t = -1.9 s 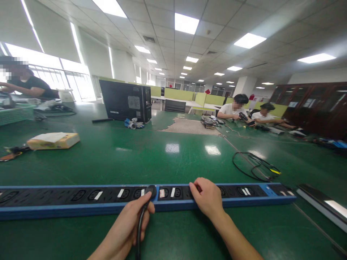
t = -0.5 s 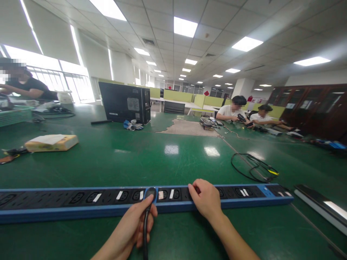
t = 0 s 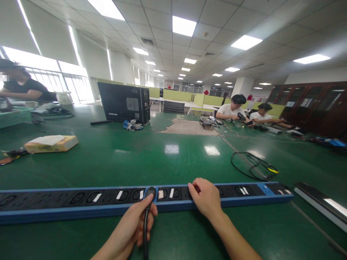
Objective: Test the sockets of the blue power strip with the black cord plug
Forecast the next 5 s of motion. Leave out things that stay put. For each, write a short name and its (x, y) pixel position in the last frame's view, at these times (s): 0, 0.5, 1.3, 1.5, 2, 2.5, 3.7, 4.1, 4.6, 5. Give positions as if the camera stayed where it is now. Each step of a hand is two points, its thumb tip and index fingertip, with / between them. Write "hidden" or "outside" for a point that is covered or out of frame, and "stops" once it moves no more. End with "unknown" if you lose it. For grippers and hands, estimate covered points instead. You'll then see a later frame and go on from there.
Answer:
black power cord with plug: (151, 194) (151, 193) (150, 192) (150, 193) (150, 192) (150, 193) (198, 203) (191, 190) stops
left hand: (157, 194)/(157, 213) (157, 193)/(158, 213) (156, 192)/(158, 213) (156, 193)/(158, 213) (156, 192)/(158, 214) (156, 194)/(158, 213) (210, 246)/(209, 241) (193, 253)/(190, 259) (195, 253)/(192, 257) outside/(205, 259)
right hand: (191, 183)/(195, 192) (192, 184)/(194, 192) (191, 184)/(195, 191) (192, 184)/(195, 192) (191, 184)/(195, 192) (191, 184)/(195, 192) (196, 201)/(192, 201) (191, 179)/(192, 188) (190, 181)/(193, 190) (189, 182)/(191, 191)

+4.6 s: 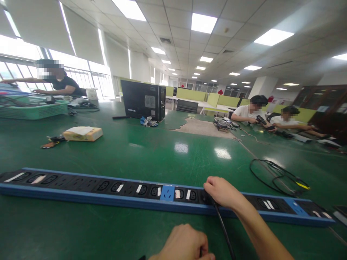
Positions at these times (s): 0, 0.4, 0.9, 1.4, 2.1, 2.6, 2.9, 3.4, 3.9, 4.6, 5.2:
black power cord with plug: (208, 195) (206, 196) (204, 198) (205, 197) (219, 183) (259, 203) (255, 201) (253, 201) (274, 184) (288, 203) (285, 202)
left hand: outside outside (225, 249)/outside (188, 202)/(190, 188) stops
right hand: (207, 184)/(210, 193) (206, 185)/(208, 194) (205, 186)/(206, 190) (204, 186)/(205, 191) (214, 178)/(228, 190) (255, 193)/(269, 206) (249, 194)/(262, 201) (247, 194)/(258, 201) (269, 182)/(283, 191) (284, 196)/(295, 203) (279, 198)/(288, 202)

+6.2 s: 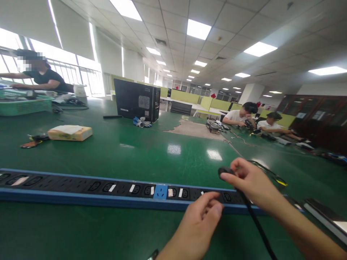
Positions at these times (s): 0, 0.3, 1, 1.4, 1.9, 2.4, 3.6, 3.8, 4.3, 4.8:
black power cord with plug: (225, 173) (172, 175) (92, 163) (127, 178) (153, 187) (159, 189) (159, 190) (162, 192) (161, 189) (152, 177)
left hand: (216, 202)/(219, 196) (171, 171)/(178, 179) (88, 165)/(90, 181) (128, 176)/(126, 175) (152, 183)/(154, 180) (157, 186)/(159, 185) (162, 185)/(160, 188) (164, 187)/(162, 188) (163, 189)/(162, 190) (156, 174)/(152, 177)
right hand: (222, 173)/(231, 175) (185, 228)/(184, 196) unknown

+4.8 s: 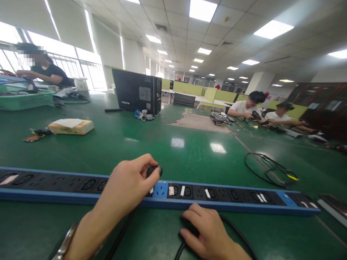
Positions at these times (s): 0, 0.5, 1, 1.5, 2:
black power cord with plug: (155, 172) (111, 187) (113, 181) (116, 178) (115, 183)
left hand: (158, 170)/(153, 172) (118, 184)/(115, 185) (119, 178)/(117, 180) (124, 177)/(121, 180) (124, 178)/(120, 181)
right hand: (185, 233)/(184, 223) (181, 246)/(185, 239) (180, 241)/(185, 237) (182, 238)/(185, 237) (182, 236)/(185, 237)

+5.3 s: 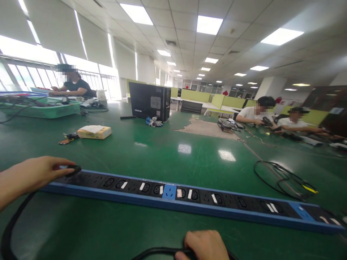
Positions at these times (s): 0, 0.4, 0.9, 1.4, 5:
black power cord with plug: (74, 170) (68, 171) (67, 171) (70, 172) (136, 163)
right hand: (179, 259)/(189, 253) outside/(190, 255) (181, 259)/outside outside/(190, 258) unknown

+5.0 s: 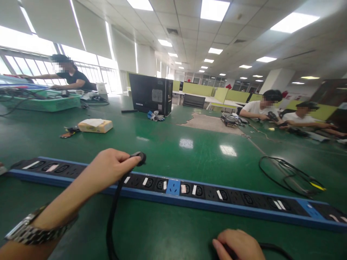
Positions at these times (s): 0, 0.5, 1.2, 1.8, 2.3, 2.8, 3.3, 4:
black power cord with plug: (139, 158) (171, 183) (175, 185) (187, 173) (217, 194) (216, 192) (216, 191) (258, 196)
left hand: (146, 161)/(127, 177) (175, 182)/(160, 195) (184, 186)/(164, 197) (167, 179)/(168, 180) stops

